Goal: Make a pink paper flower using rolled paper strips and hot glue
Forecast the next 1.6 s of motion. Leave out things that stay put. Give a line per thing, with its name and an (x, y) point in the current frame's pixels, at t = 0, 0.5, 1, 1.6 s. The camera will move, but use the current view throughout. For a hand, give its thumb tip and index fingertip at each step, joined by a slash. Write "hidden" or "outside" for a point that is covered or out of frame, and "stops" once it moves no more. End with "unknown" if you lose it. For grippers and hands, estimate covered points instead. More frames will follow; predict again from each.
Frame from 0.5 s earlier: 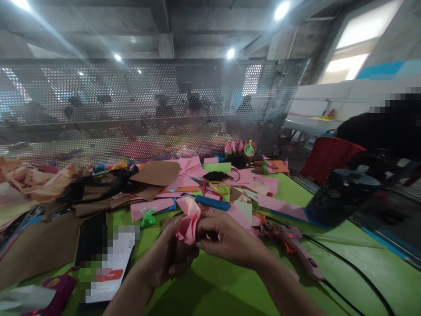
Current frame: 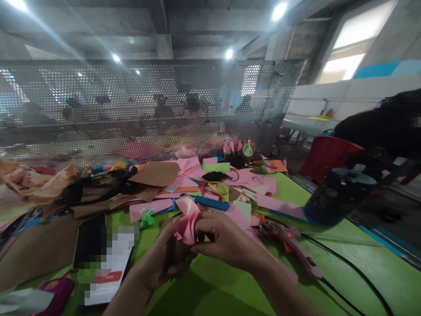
right hand: (190, 252)/(187, 247) (191, 248)/(188, 244) (188, 244)/(187, 247) (193, 239)/(188, 242)

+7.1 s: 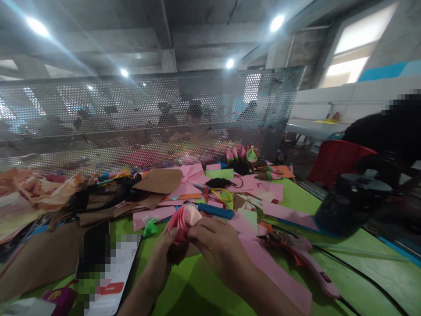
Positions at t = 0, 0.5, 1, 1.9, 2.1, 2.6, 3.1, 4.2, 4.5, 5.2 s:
left hand: (179, 219)/(185, 214) (178, 225)/(186, 224) (184, 212)/(189, 210) unknown
right hand: (191, 235)/(191, 243) (191, 243)/(191, 249) (189, 241)/(191, 248) (196, 236)/(189, 239) (195, 233)/(192, 237) (192, 238)/(183, 241) (194, 234)/(185, 237) (193, 249)/(182, 243) (194, 250)/(183, 245) (193, 251)/(184, 248)

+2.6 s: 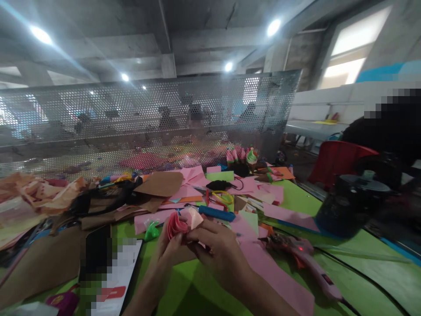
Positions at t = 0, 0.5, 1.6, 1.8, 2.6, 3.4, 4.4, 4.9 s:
right hand: (193, 240)/(184, 244) (195, 237)/(186, 239) (194, 252)/(184, 246) (196, 253)/(184, 248) (195, 254)/(185, 250) (192, 259)/(185, 250) (235, 231)/(225, 224) (316, 274)/(322, 276)

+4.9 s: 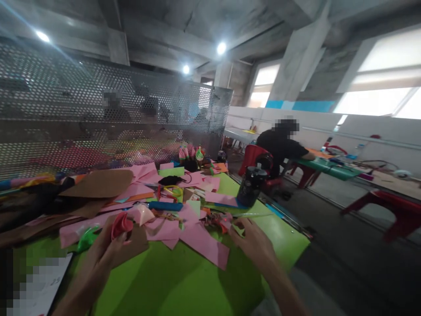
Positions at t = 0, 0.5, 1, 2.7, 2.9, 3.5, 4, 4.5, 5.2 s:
pink hot glue gun: (228, 223) (241, 214) (195, 227) (165, 228) (164, 228) (163, 230) stops
right hand: (232, 230)/(235, 231) (234, 224)/(235, 222) (191, 238)/(186, 241) (164, 244)/(184, 249) (162, 244)/(181, 248) (164, 246)/(179, 253) (164, 245)/(171, 251) (164, 249)/(178, 256) (165, 249)/(175, 257)

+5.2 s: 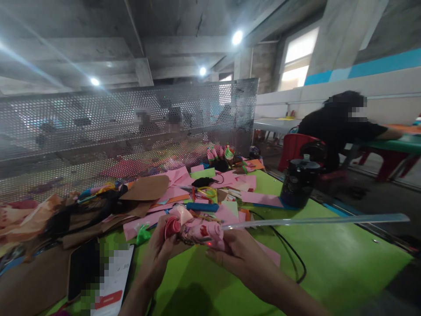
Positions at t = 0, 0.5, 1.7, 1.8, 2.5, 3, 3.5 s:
pink hot glue gun: (206, 233) (207, 233) (256, 234) stops
right hand: (210, 250)/(220, 259) (211, 250)/(220, 258) (257, 231)/(267, 243) (262, 230)/(270, 237) (179, 236)/(182, 246) (186, 233)/(182, 238) (193, 231)/(189, 236)

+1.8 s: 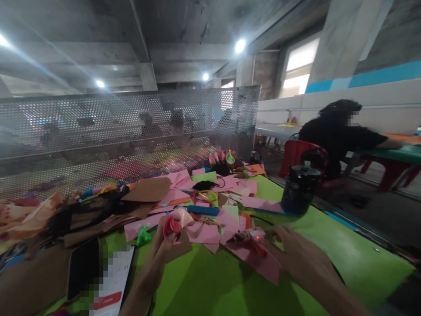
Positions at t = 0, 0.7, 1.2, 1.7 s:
left hand: (176, 229)/(176, 220) (179, 228)/(181, 219) (180, 229)/(186, 223) (183, 229)/(185, 225)
right hand: (262, 235)/(270, 242) (180, 238)/(183, 248) (187, 235)/(183, 240) (194, 234)/(190, 238)

